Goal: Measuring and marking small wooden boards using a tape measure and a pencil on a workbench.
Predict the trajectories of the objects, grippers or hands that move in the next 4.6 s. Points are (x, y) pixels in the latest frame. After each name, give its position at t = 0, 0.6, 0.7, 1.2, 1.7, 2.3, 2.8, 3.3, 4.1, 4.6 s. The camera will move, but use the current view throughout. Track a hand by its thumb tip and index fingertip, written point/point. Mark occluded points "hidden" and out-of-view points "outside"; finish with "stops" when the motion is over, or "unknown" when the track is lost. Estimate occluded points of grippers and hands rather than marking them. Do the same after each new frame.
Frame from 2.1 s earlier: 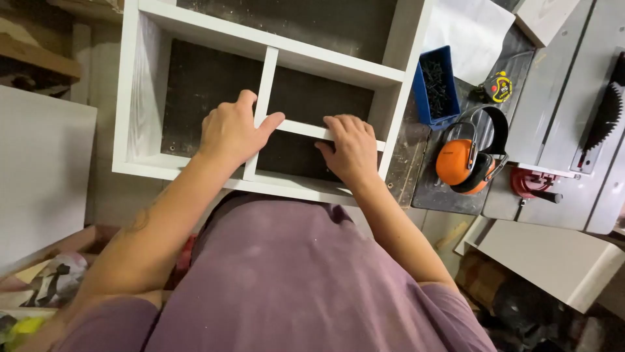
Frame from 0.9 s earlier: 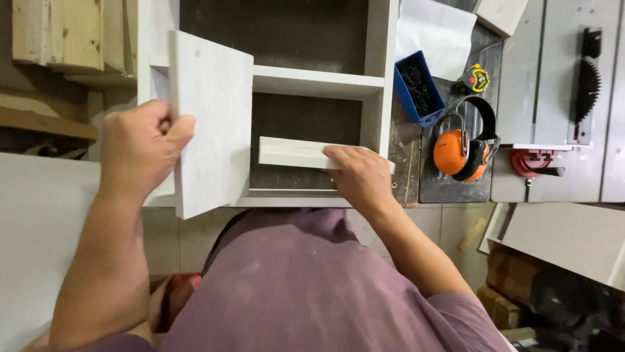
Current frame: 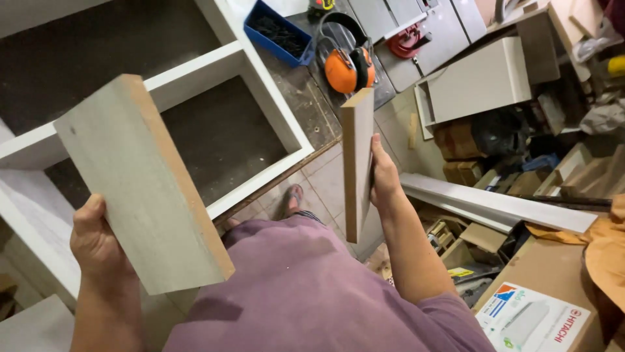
larger pale wooden board: (145, 188) (346, 137) (352, 135) (367, 99) (383, 54) (399, 51) (408, 50) (409, 53) (418, 61) (390, 65)
smaller pale wooden board: (357, 164) (470, 119) (471, 106) (440, 41) outside (446, 35) (440, 26) (449, 19) stops
orange and black earmuffs: (347, 59) (347, 59) (347, 59) (347, 59) (347, 59) (347, 59) (347, 59) (347, 59) (347, 59) (351, 12)
red miter gauge: (407, 41) (407, 41) (407, 41) (404, 36) outside stops
left hand: (99, 201)/(97, 227) (342, 124)/(347, 136) (349, 122)/(354, 133) (369, 74)/(370, 85) (385, 37)/(383, 49) (411, 31)/(407, 49) (433, 29)/(418, 32) (433, 36)/(421, 47) (388, 65)/(376, 51) (371, 27)/(357, 12)
right hand: (377, 135)/(350, 144) (470, 111)/(438, 107) (479, 99)/(437, 95) (429, 43)/(412, 46) outside (451, 12)/(460, 15) (440, 6)/(443, 5) (486, 31)/outside (450, 28)/(439, 29) (423, 42)/(416, 42)

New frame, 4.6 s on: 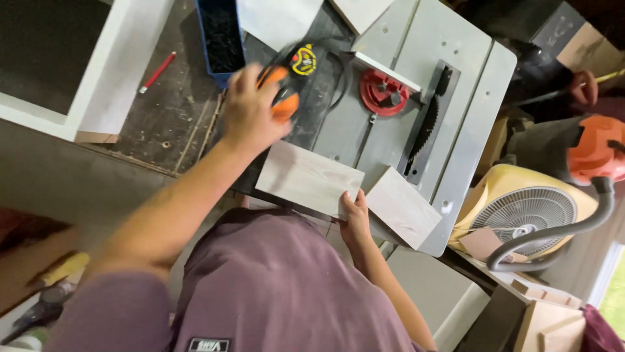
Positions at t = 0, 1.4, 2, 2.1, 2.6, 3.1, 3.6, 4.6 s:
orange and black earmuffs: (288, 90) (275, 50) stops
yellow and black tape measure: (302, 61) (295, 64) (291, 199) (306, 204) (363, 210) (356, 197) (359, 194) (331, 206)
red pencil: (157, 72) (185, 95) (269, 185) (283, 188) (282, 171) (251, 134) (253, 135) (302, 192)
left hand: (286, 118)/(275, 87) (179, 103)/(170, 105) (281, 199)/(282, 191) (295, 206)/(294, 200) (302, 197)/(297, 191) (264, 155)/(262, 148) (265, 152)/(260, 147) (297, 193)/(294, 197)
right hand: (345, 192)/(344, 187) (287, 74)/(303, 53) (280, 212)/(282, 199) (288, 221)/(292, 201) (350, 218)/(347, 209) (350, 193)/(347, 196) (354, 189)/(352, 192) (325, 204)/(326, 210)

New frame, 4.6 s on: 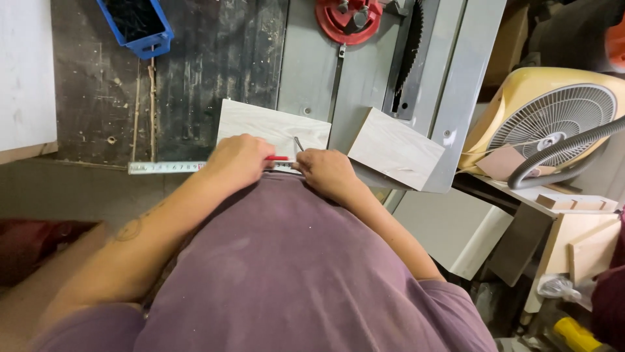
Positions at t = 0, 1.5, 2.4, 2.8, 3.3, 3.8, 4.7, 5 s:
larger pale wooden board: (273, 137) (273, 137) (275, 135) (272, 116) (268, 122) (264, 130) stops
yellow and black tape measure: (307, 168) (337, 181) (350, 172) (355, 183) (340, 188) (337, 187) (330, 171) (345, 163)
red pencil: (274, 158) (249, 106) (204, 110) (179, 117) (190, 138) (201, 137) (225, 119) (198, 92)
left hand: (266, 161)/(266, 165) (261, 99)/(255, 56) (216, 107)/(215, 118) (191, 106)/(194, 127) (205, 131)/(203, 137) (205, 137)/(206, 135) (245, 137)/(238, 138) (207, 107)/(204, 107)
right hand: (301, 167)/(305, 172) (322, 156)/(328, 165) (344, 132)/(335, 149) (355, 141)/(339, 160) (332, 153)/(323, 170) (322, 154)/(318, 169) (301, 151)/(307, 157) (319, 138)/(328, 147)

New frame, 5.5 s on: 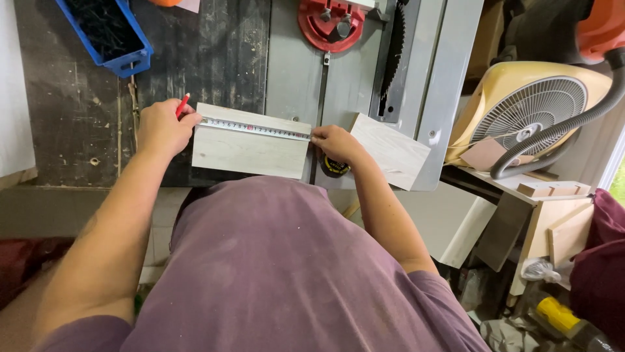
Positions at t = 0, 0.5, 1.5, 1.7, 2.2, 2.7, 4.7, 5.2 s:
yellow and black tape measure: (335, 164) (333, 181) (337, 188) (335, 188) (333, 188) (332, 187) (315, 180) (304, 178)
red pencil: (182, 106) (176, 121) (147, 133) (164, 134) (164, 134) (165, 134) hidden (219, 136)
left hand: (198, 119)/(193, 118) (196, 134)/(191, 132) (175, 143)/(169, 141) (188, 144)/(182, 142) (189, 144)/(184, 142) (189, 145)/(185, 140) (4, 132)/(14, 132) (220, 147)/(216, 147)
right hand: (310, 139)/(308, 142) (306, 157)/(306, 162) (313, 168)/(315, 177) (310, 166)/(314, 176) (311, 164)/(314, 173) (310, 163)/(314, 170) (295, 157)/(304, 166) (282, 154)/(292, 165)

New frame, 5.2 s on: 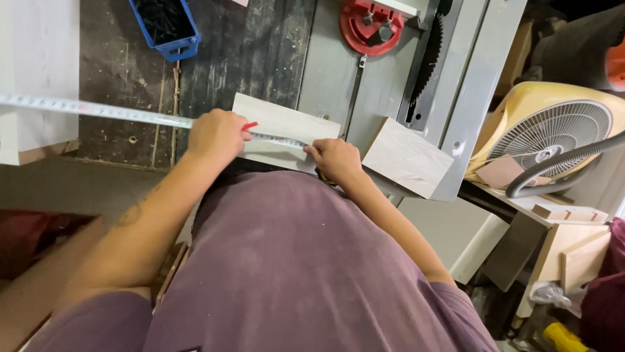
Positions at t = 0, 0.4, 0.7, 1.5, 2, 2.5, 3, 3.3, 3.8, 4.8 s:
yellow and black tape measure: (326, 175) (354, 178) (348, 179) stops
red pencil: (248, 126) (134, 86) (159, 98) (219, 115) (215, 113) stops
left hand: (248, 137)/(244, 137) (118, 101)/(114, 119) (146, 111)/(139, 127) (225, 127)/(226, 132) (220, 126)/(221, 129) (224, 125)/(227, 123) stops
right hand: (308, 149)/(316, 161) (333, 151)/(341, 165) (328, 150)/(339, 166) (327, 154)/(332, 160) (332, 154)/(333, 160) (331, 152)/(332, 159) (330, 152)/(329, 158) (333, 155)/(331, 159) (333, 155)/(333, 161) (328, 153)/(331, 160)

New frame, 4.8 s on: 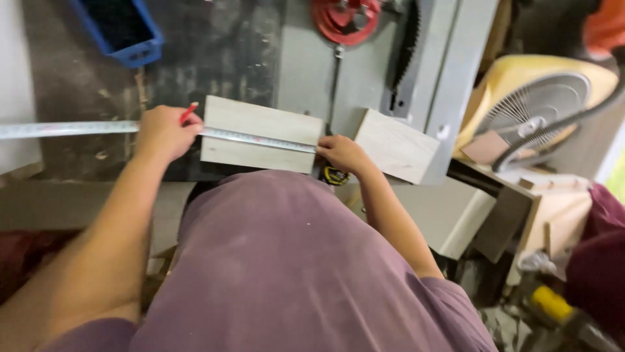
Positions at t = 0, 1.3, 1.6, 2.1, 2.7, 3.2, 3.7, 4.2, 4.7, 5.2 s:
red pencil: (187, 113) (188, 111) (188, 112) (189, 113) (192, 114) (190, 116) (195, 117) (250, 132) (240, 123) (243, 136)
left hand: (199, 128)/(201, 125) (198, 129)/(201, 126) (198, 129)/(202, 126) (200, 127)/(203, 124) (199, 127)/(203, 126) (199, 130)/(204, 126) (204, 132)/(210, 121) (259, 111)/(267, 139) (252, 107)/(255, 129) (266, 128)/(261, 139)

